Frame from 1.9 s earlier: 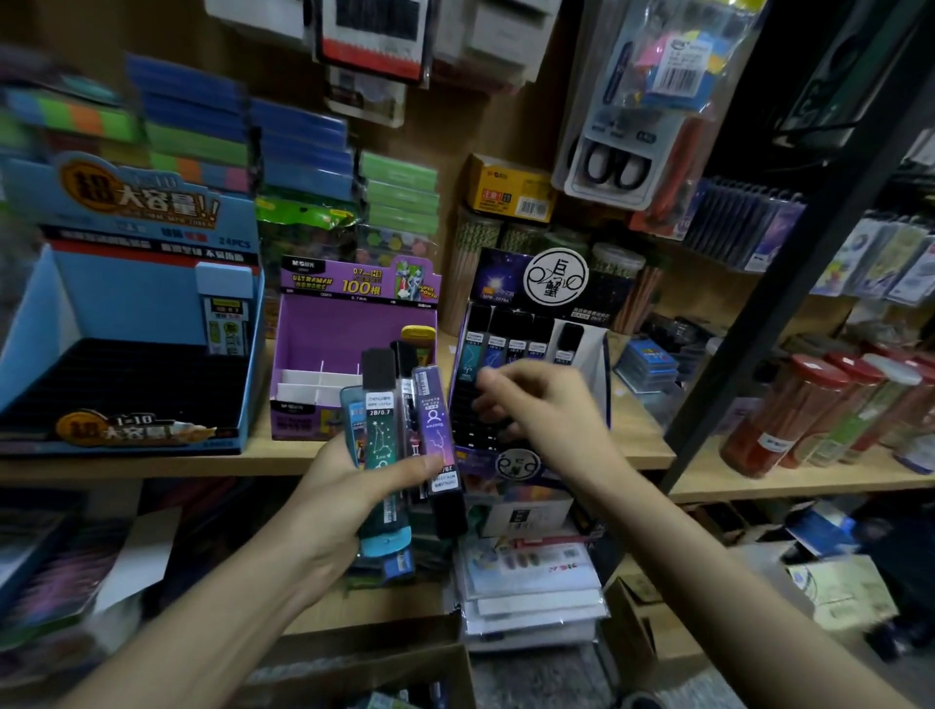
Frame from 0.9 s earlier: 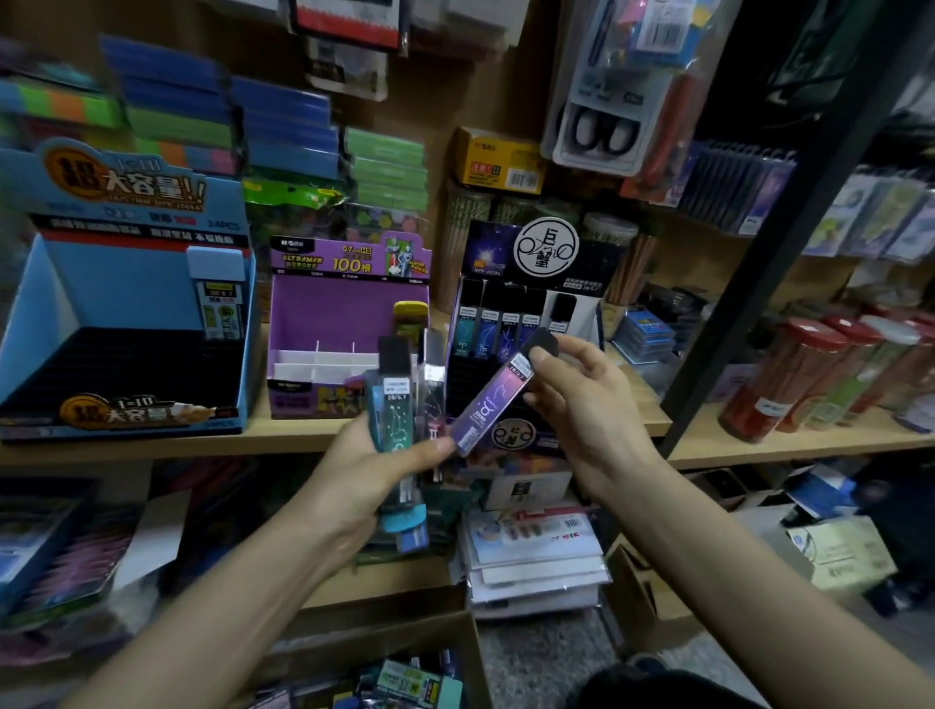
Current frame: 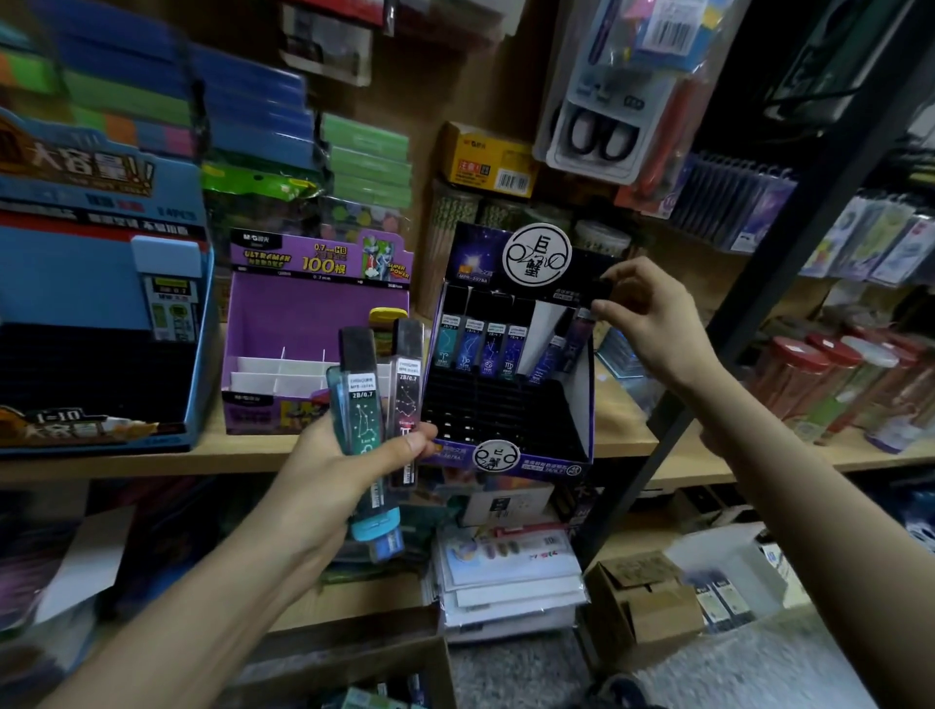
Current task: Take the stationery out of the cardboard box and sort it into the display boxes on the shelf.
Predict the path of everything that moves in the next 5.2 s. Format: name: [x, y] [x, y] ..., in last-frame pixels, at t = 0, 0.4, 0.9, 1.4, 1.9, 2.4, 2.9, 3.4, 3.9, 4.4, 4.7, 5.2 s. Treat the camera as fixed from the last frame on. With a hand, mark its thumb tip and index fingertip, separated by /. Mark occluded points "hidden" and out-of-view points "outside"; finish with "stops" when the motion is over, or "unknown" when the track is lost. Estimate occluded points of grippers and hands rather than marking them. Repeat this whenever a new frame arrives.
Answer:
slim pink-purple lead case with black cap: [579, 336] [570, 358] [554, 358] [571, 343] [564, 349] [558, 358] hidden hidden hidden [551, 356] stops
slim black and pink lead case: [408, 395] [407, 395] [400, 396] [396, 396] [400, 398] [401, 401] [460, 329] [451, 331] [451, 343] stops
slim green lead case with black cap: [362, 412] [364, 412] [357, 414] [351, 413] [354, 413] [353, 418] [290, 420] [272, 395] [272, 404] [297, 428] [358, 399] [475, 336]
teal Ultraman lead case: [358, 458] [358, 459] [352, 459] [350, 459] [354, 460] [348, 465] [311, 477] [252, 467] [250, 472] [265, 492] [297, 497] [304, 474]
slim blue gradient lead case with black cap: [384, 544] [385, 543] [380, 545] [380, 545] [384, 544] [378, 555] [335, 577] [258, 586] [259, 584] [264, 616] [281, 616] [292, 587]
left hand: [425, 441]/[420, 406] [424, 441]/[420, 409] [421, 447]/[416, 413] [415, 446]/[413, 412] [417, 447]/[416, 411] [416, 449]/[413, 410] [367, 441]/[374, 423] [308, 390]/[311, 430] [297, 391]/[302, 433] [328, 420]/[332, 452] [321, 398]/[354, 451] [311, 404]/[336, 420]
right hand: [591, 303]/[597, 282] [591, 312]/[597, 310] [569, 311]/[575, 311] [591, 305]/[592, 301] [575, 318]/[579, 302] [554, 328]/[543, 317] [472, 276]/[476, 279] [457, 306]/[464, 310] [450, 311]/[467, 311] [319, 365]/[329, 359] [388, 344]/[392, 356] [486, 307]/[493, 304]

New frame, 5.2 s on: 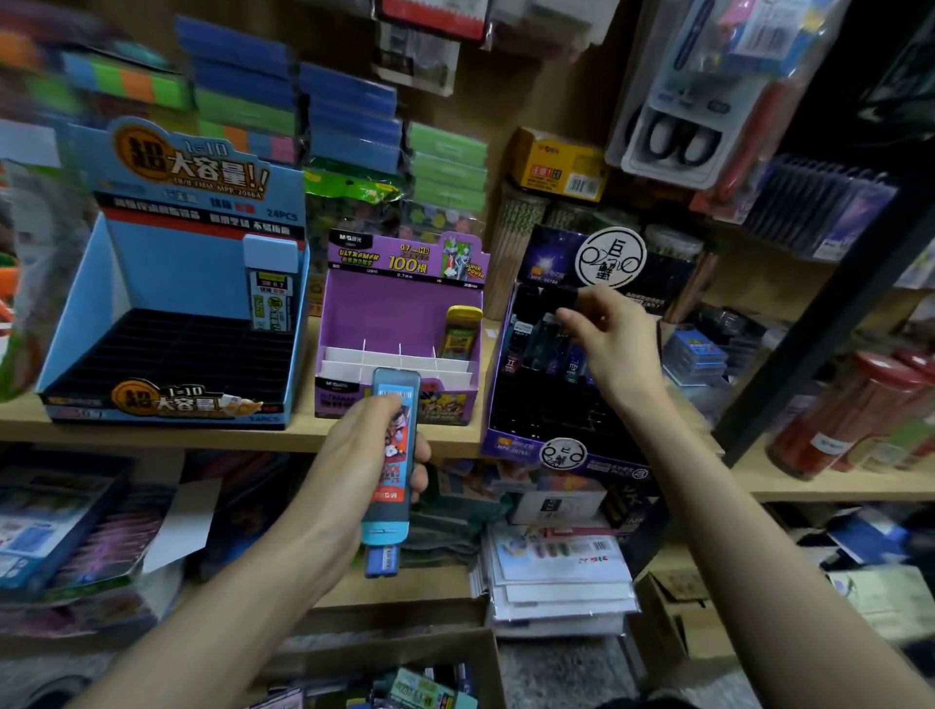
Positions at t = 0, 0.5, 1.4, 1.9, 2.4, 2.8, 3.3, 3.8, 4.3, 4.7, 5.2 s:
teal Ultraman lead case: [392, 456] [396, 452] [282, 408] [194, 388] [255, 258] [273, 264] [408, 303] [430, 305] [426, 330] stops
slim blue gradient lead case with black cap: [381, 558] [381, 552] [315, 497] [167, 447] [76, 459] [100, 457] [202, 465] [260, 447] [364, 456] [543, 395] [571, 349]
left hand: [399, 392]/[420, 408] [403, 388]/[421, 393] [264, 345]/[281, 343] [147, 330]/[156, 323] [73, 365]/[88, 352] [100, 366]/[117, 356] [217, 381]/[233, 367] [254, 375]/[268, 362] [381, 400]/[378, 373] [508, 423]/[502, 389] [456, 438]/[457, 386]
right hand: [558, 308]/[564, 305] [547, 323]/[553, 334] [319, 464]/[332, 456] [216, 445]/[218, 440] [278, 207]/[283, 189] [273, 208]/[268, 193] [421, 269]/[425, 256] [441, 274]/[448, 265] [426, 301]/[423, 302] [575, 330]/[573, 332] [587, 314]/[583, 307]

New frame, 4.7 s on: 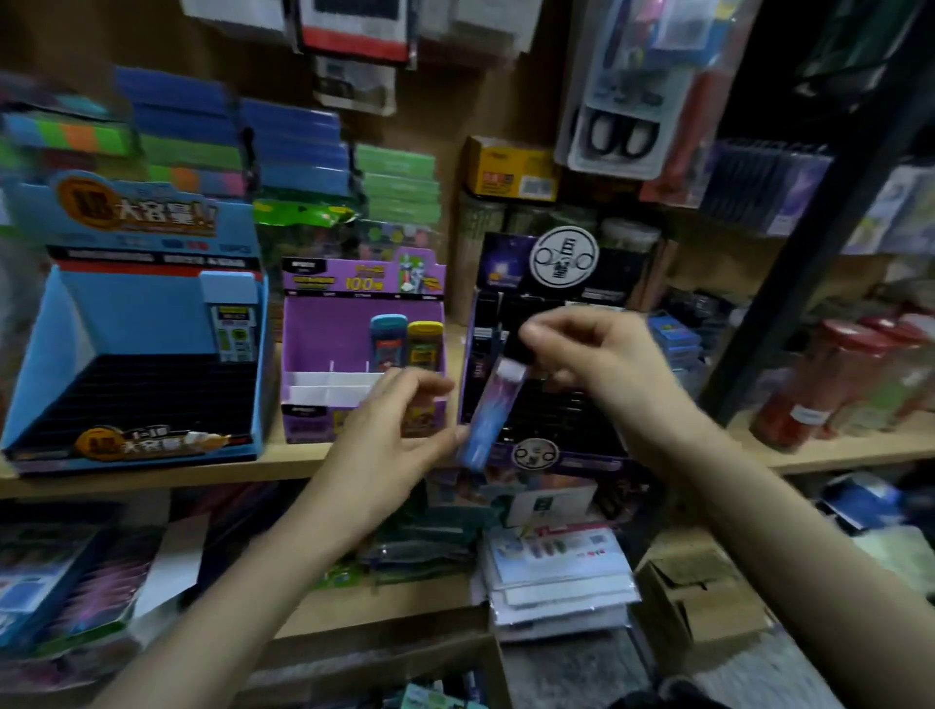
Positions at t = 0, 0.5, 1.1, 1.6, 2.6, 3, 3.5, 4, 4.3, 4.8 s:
slim blue gradient lead case with black cap: [497, 401] [532, 350] [525, 356] stops
wide lead case with pink cap: hidden hidden hidden outside outside outside [402, 691] [448, 611] [427, 563] [384, 498]
slim indigo Aquarius lead case: hidden hidden hidden hidden hidden hidden hidden hidden [402, 547] [351, 528]
slim purple-teal lead case with black cap: hidden hidden hidden hidden hidden hidden outside outside [317, 576] [297, 480]
blue Ultraman lead case: hidden hidden hidden hidden hidden hidden outside [362, 654] [299, 488] [311, 433]
purple Ultraman lead case: hidden hidden hidden hidden outside outside outside [335, 690] [281, 538] [284, 472]
left hand: [468, 431]/[458, 399] [426, 451]/[423, 399] [409, 465]/[423, 427] outside outside outside outside outside/[366, 691] [332, 568]/[324, 547] [348, 474]/[353, 442]
right hand: [521, 334]/[517, 337] [543, 314]/[539, 308] [535, 336]/[533, 319] outside outside outside [402, 699]/[392, 689] [441, 619]/[424, 615] [433, 554]/[411, 549] [381, 498]/[353, 499]

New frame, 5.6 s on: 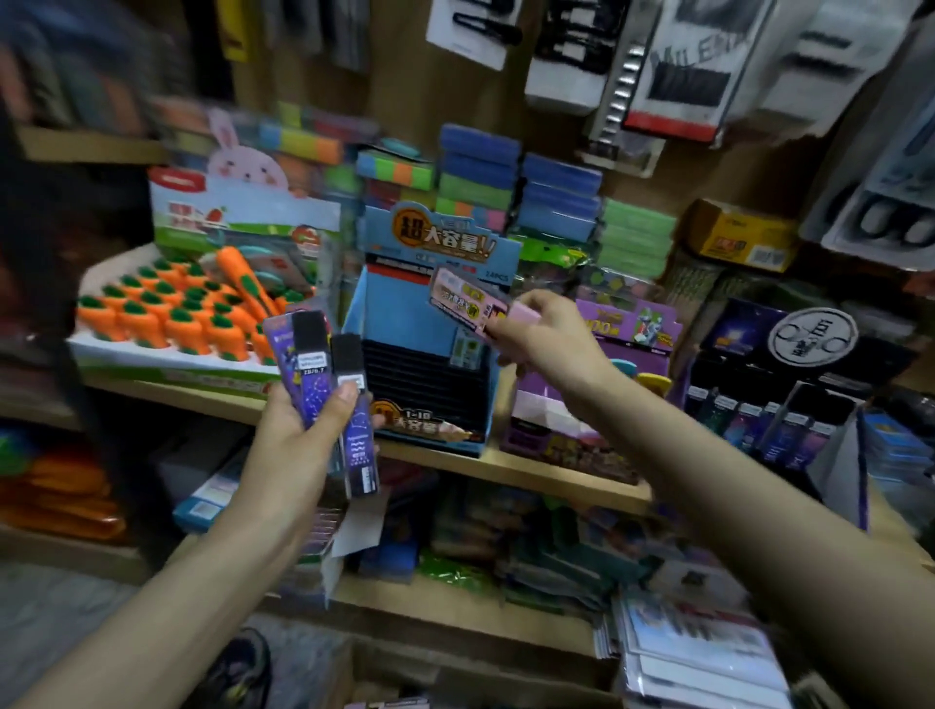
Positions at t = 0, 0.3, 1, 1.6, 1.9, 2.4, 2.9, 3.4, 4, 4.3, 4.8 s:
wide lead case with pink cap: [479, 307] [441, 304] [429, 316] stops
slim indigo Aquarius lead case: [354, 417] [332, 418] [344, 418] [385, 423] [492, 458] [806, 410] [801, 436] [770, 434] stops
slim purple-teal lead case with black cap: [316, 383] [294, 383] [306, 384] [349, 387] [468, 410] [593, 422] [593, 433] [614, 443] [659, 488] [744, 451] [828, 440]
blue Ultraman lead case: [375, 381] [303, 355] [316, 349] [361, 351] [487, 381] [631, 414] [627, 426] [651, 433] [663, 461] [683, 439] [667, 448]
purple Ultraman lead case: [289, 373] [267, 372] [277, 370] [324, 375] [450, 394] [586, 414] [591, 427] [614, 438] [645, 474] [662, 463] [660, 457]
left hand: [348, 383]/[345, 361] [324, 384]/[319, 362] [339, 380]/[334, 356] [380, 385]/[373, 358] [501, 425]/[496, 397] [626, 430]/[630, 414] [625, 440]/[625, 421] [654, 458]/[641, 431] [674, 474]/[661, 463] [663, 460]/[677, 453] [658, 451]/[664, 446]
right hand: [484, 323]/[497, 324] [449, 296]/[463, 282] [426, 305]/[438, 290] [430, 324]/[427, 332] [502, 417]/[499, 419] [833, 381]/[844, 380] [796, 404]/[799, 395] [809, 391]/[816, 393] [654, 458]/[672, 459] [760, 414]/[780, 419] [839, 424]/[835, 406]

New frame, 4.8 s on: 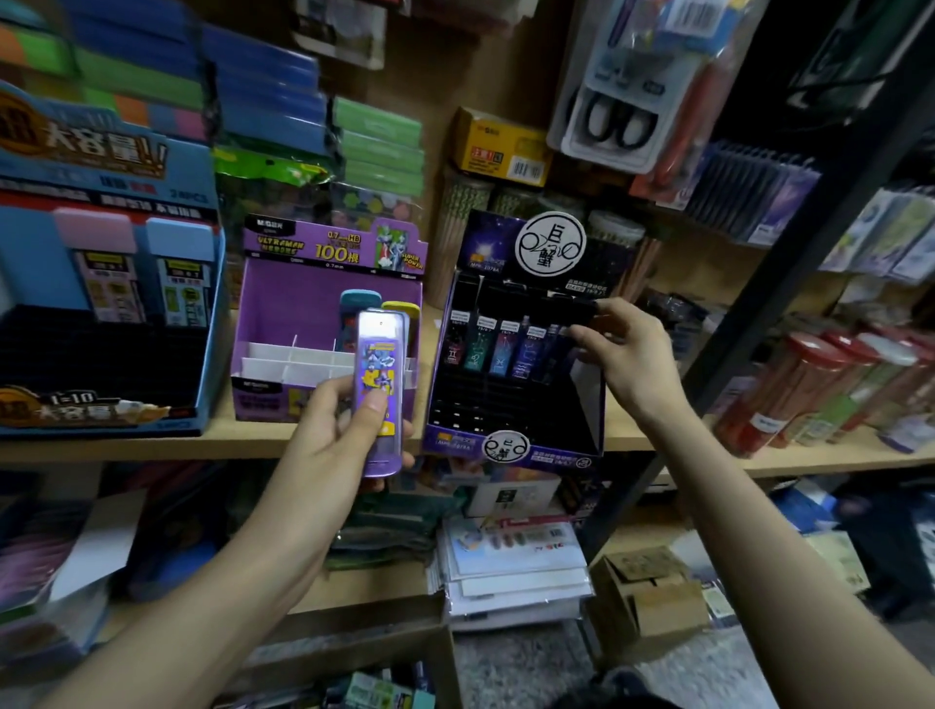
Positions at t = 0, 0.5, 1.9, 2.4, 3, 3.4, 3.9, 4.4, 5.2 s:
slim purple-teal lead case with black cap: [570, 344] [550, 351] stops
blue Ultraman lead case: [383, 380] [358, 396] [297, 304] [305, 290] [310, 305] [307, 313] [310, 321] stops
purple Ultraman lead case: [380, 392] [388, 402] [168, 417] [140, 417] [220, 239] [268, 296] [265, 316] stops
left hand: [378, 386]/[389, 378] [388, 398]/[396, 381] [200, 374]/[192, 359] [185, 379]/[163, 360] [239, 216]/[236, 187] [282, 313]/[283, 271] [212, 401]/[231, 390] outside outside
right hand: [575, 326]/[573, 310] [557, 329]/[568, 350] [329, 257]/[326, 254] [322, 255]/[324, 251] [325, 273]/[331, 265] [325, 273]/[323, 273] [406, 391]/[394, 392] outside outside

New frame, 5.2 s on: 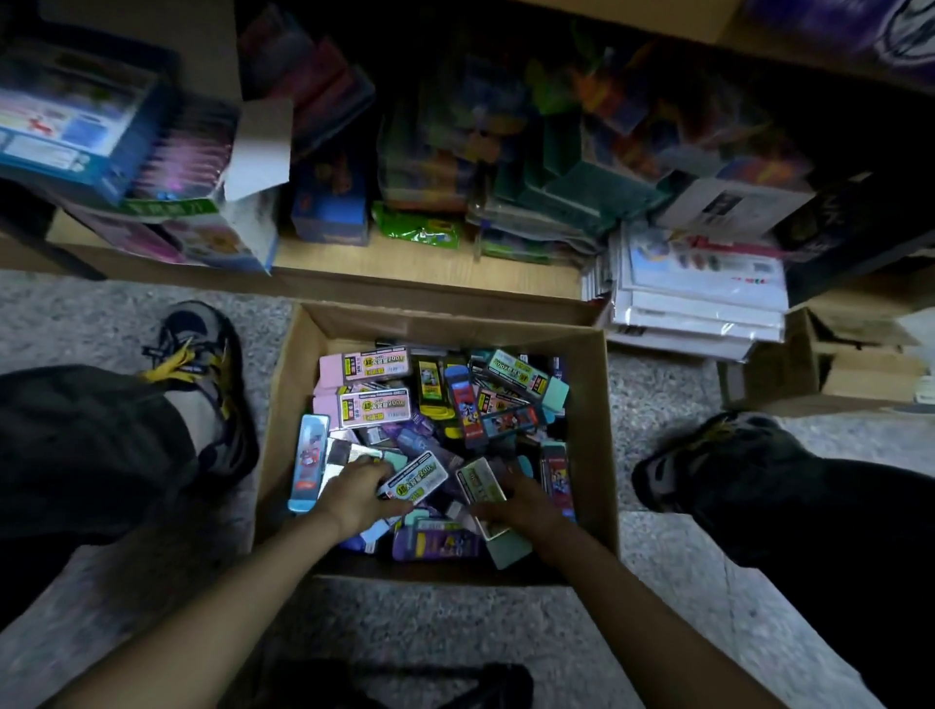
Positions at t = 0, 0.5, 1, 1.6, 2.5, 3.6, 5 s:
wide lead case with mint cap: [492, 510] [532, 489] [508, 463] [723, 398] hidden hidden hidden
wide lead case with light blue cap: [405, 488] [398, 473] [447, 368] [469, 163] hidden hidden hidden
slim blue Pisces lead case: hidden hidden [431, 419] [446, 295] outside outside outside
slim purple lead case with black cap: hidden hidden [439, 379] [452, 204] hidden hidden outside
left hand: [411, 499]/[391, 487] [412, 466]/[401, 451] [458, 367]/[464, 365] [472, 163]/[487, 164] unknown
right hand: [474, 511]/[481, 490] [507, 479]/[502, 468] [471, 428]/[461, 416] [583, 290]/[577, 267] outside outside unknown

